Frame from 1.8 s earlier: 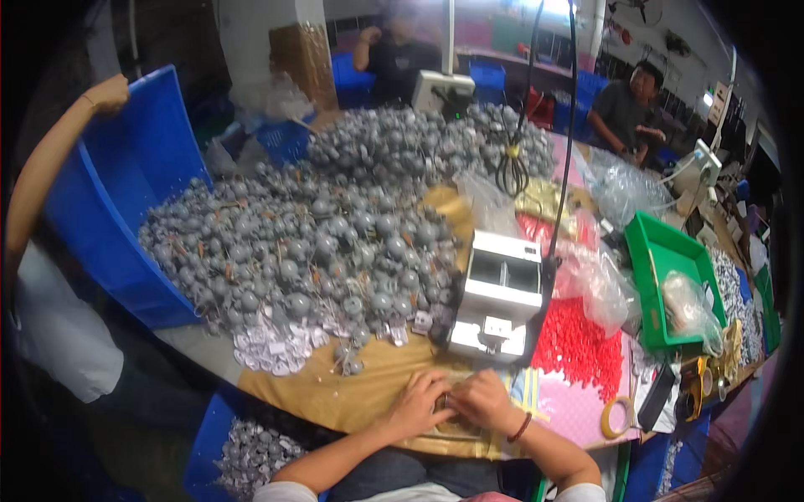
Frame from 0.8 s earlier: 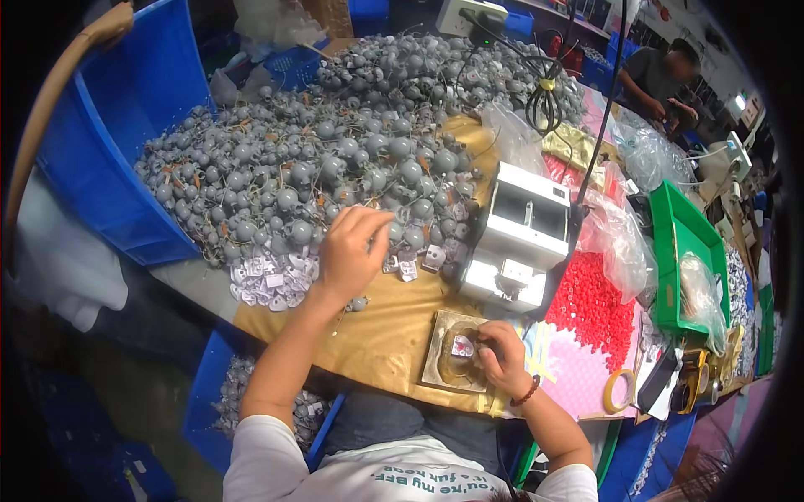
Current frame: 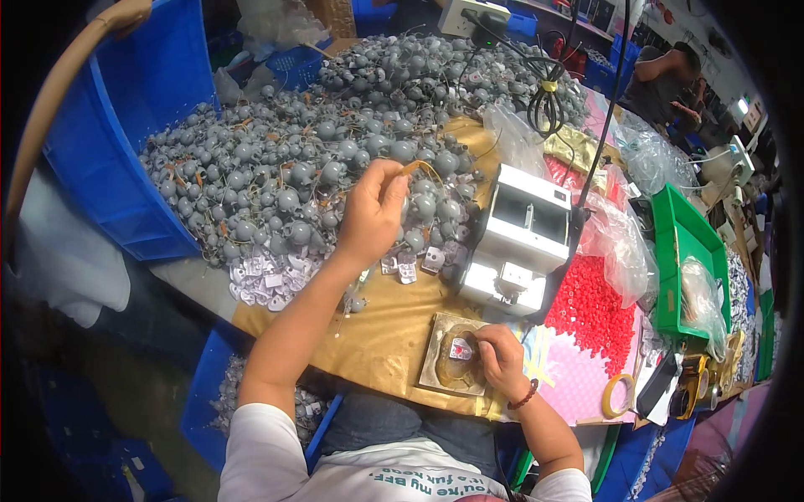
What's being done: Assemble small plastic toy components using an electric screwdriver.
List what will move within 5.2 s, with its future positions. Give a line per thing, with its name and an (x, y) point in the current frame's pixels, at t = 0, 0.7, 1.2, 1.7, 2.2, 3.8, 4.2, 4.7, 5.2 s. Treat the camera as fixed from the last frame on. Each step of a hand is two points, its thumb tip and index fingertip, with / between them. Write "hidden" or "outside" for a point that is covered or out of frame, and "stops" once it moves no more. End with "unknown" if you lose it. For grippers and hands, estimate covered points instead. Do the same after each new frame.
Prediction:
gray ball toy parts on string: (420, 205) (480, 256) (447, 371) (446, 350) (449, 362) (454, 356) (454, 355) (451, 358) (446, 370)
gray plastic ball part: hidden hidden hidden hidden (231, 289) (214, 306) hidden hidden hidden
left hand: (404, 179)/(404, 177) (463, 240)/(463, 235) (473, 345)/(483, 344) (458, 351)/(466, 337) (456, 372)/(461, 344) (228, 311)/(211, 298) (227, 159)/(217, 136) (415, 357)/(427, 332) (452, 390)/(446, 340)
right hand: (481, 344)/(479, 339) (482, 341)/(479, 337) (488, 354)/(489, 336) (491, 345)/(485, 335) (493, 350)/(486, 341) (494, 347)/(486, 340) (493, 347)/(486, 340) (491, 348)/(484, 340) (479, 374)/(467, 360)

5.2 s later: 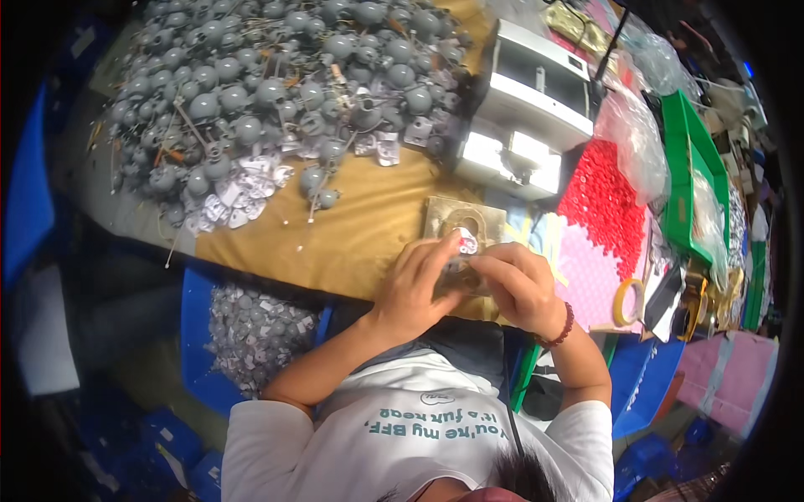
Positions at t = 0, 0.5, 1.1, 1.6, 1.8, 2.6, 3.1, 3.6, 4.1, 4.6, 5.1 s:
black electric screwdriver: (580, 142) (580, 142) (580, 142) (580, 142) (580, 142) (580, 142) (580, 142) (600, 143) (627, 99) (599, 176) (584, 241)
gray ball toy parts on string: (450, 271) (438, 276) (493, 242) (503, 238) (507, 232) (479, 238) (473, 230) stops
left hand: (458, 294)/(449, 233) (442, 279)/(442, 260) (440, 268)/(462, 242) (446, 268)/(457, 245) (445, 266)/(459, 245) (444, 267)/(457, 248) (459, 254)/(466, 227) stops
right hand: (490, 275)/(477, 259) (478, 266)/(465, 242) (524, 259)/(517, 236) (510, 244)/(522, 229) (506, 236)/(513, 219) (477, 250)/(484, 234) (466, 241)/(485, 206) (583, 159)/(614, 144) (562, 89)/(581, 81) (509, 190)/(564, 124) (493, 235)/(546, 182)

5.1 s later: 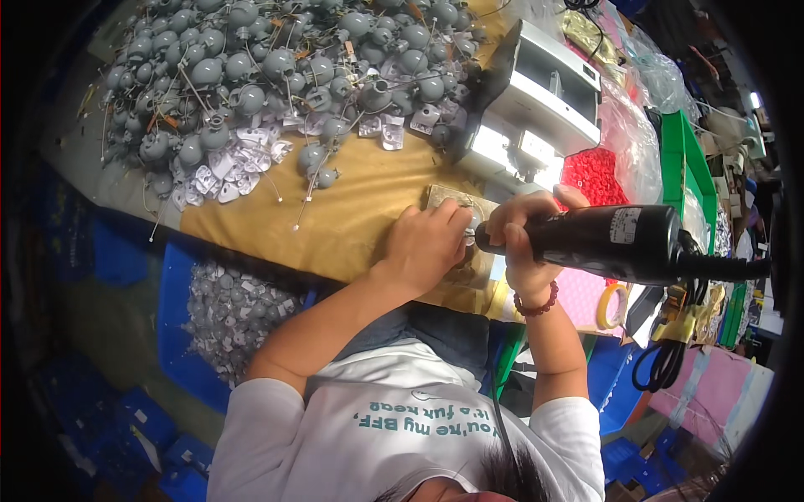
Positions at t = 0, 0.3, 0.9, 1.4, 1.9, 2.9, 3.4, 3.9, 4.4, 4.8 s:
black electric screwdriver: (588, 241) (580, 250) (604, 219) (589, 156) stops
small white plastic plate: hidden hidden hidden hidden hidden hidden (390, 205) (457, 236) stops
left hand: (460, 241)/(468, 218) (463, 241)/(467, 219) (456, 241)/(461, 215) (452, 248)/(464, 224) (451, 245)/(465, 223) (375, 199)/(389, 174) (376, 228)/(386, 218) (445, 250)/(447, 237) (445, 185)/(454, 154) (435, 93)/(443, 48)
right hand: (498, 227)/(556, 180) (489, 233)/(546, 189) (532, 206)/(571, 174) (489, 225)/(493, 209) (495, 192)/(482, 193) (557, 221)/(558, 211) (565, 218)/(567, 207) (532, 230)/(539, 224) (456, 244)/(465, 239) (460, 245)/(465, 234)

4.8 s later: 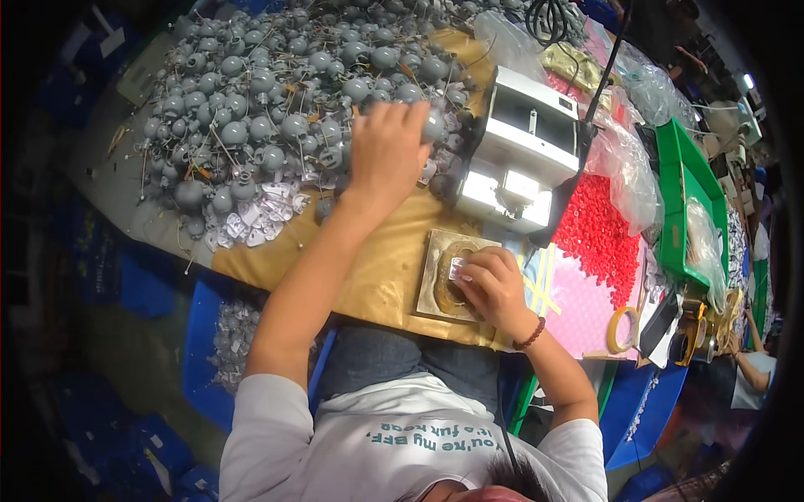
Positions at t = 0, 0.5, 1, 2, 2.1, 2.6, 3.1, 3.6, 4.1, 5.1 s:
black electric screwdriver: (570, 184) (570, 184) (570, 184) (570, 184) (570, 184) (570, 184) (570, 184) (570, 184) (570, 184) (626, 158)
gray ball toy parts on string: hidden (448, 226) (429, 305) (466, 278) (467, 277) (495, 252) (475, 265) (464, 260) stops
left hand: (426, 147)/(427, 107) (454, 256)/(477, 194) (407, 300)/(422, 293) (433, 295)/(457, 269) (434, 295)/(457, 268) (439, 295)/(457, 271) (441, 293)/(454, 275) (444, 290)/(452, 276) (447, 287)/(456, 271) (458, 279)/(463, 258)
right hand: (461, 281)/(464, 272) (500, 259)/(524, 216) (481, 299)/(481, 264) (488, 297)/(471, 272) (493, 297)/(478, 272) (497, 263)/(494, 249) (481, 278)/(480, 266) (466, 272)/(468, 253) (465, 270)/(470, 235) (566, 145)/(590, 122)

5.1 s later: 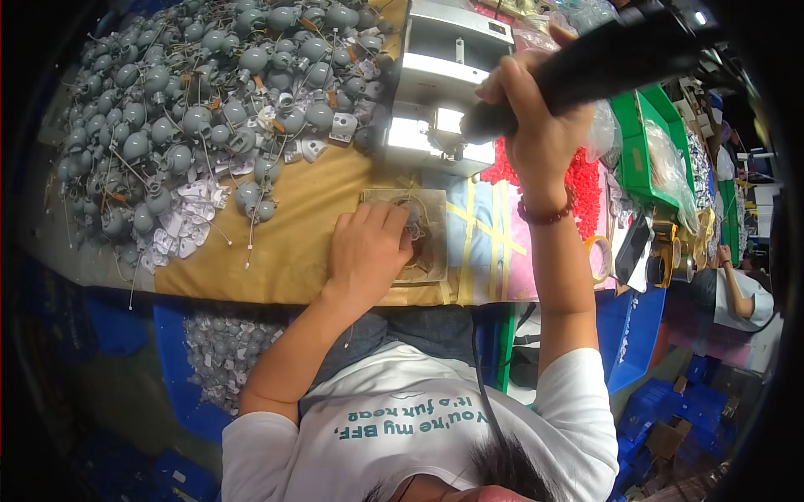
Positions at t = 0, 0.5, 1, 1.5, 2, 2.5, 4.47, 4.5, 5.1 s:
black electric screwdriver: (580, 73) (514, 113) (516, 170) (508, 199) (565, 139) (504, 114) stops
left hand: (403, 239)/(404, 215) (403, 237)/(402, 212) (402, 240)/(403, 216) (402, 239)/(401, 217) (404, 238)/(399, 209) (400, 245)/(404, 223) (400, 244)/(398, 220) (399, 244)/(396, 217) (284, 171)/(274, 153)
right hand: (501, 65)/(527, 37) (422, 154)/(446, 145) (417, 195)/(461, 118) (407, 218)/(426, 169) (512, 133)/(523, 125) (411, 204)/(411, 186) (440, 220)/(442, 212) (433, 224)/(436, 216) (408, 245)/(402, 225)

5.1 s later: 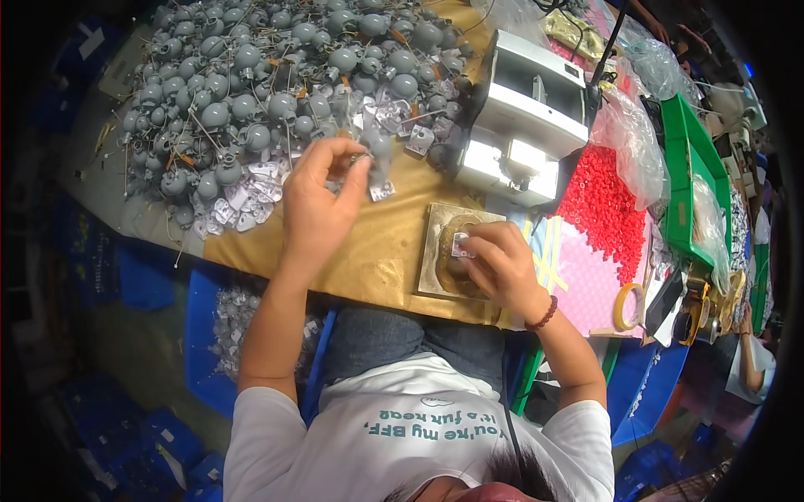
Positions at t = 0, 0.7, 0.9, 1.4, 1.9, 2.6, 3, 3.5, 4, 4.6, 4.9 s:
gray ball toy parts on string: (372, 148) (449, 161) (463, 250) (421, 296) (432, 299) (478, 274) (501, 260) (517, 246) (489, 250) (473, 234) (473, 235)
left hand: (365, 169)/(359, 151) (411, 230)/(389, 165) (456, 271)/(450, 195) (433, 299)/(435, 279) (441, 302)/(446, 288) (439, 277)/(455, 249) (441, 272)/(461, 246) (441, 271)/(461, 246) (442, 270)/(461, 249) (458, 256)/(465, 232) (460, 254)/(468, 231)
right hand: (465, 262)/(465, 242) (469, 197)/(459, 147) (486, 251)/(464, 214) (483, 279)/(472, 259) (473, 271)/(462, 247) (472, 286)/(466, 256) (514, 280)/(512, 251) (526, 236)/(517, 235) (493, 253)/(489, 241) (465, 242)/(483, 216) (565, 163)/(588, 143)

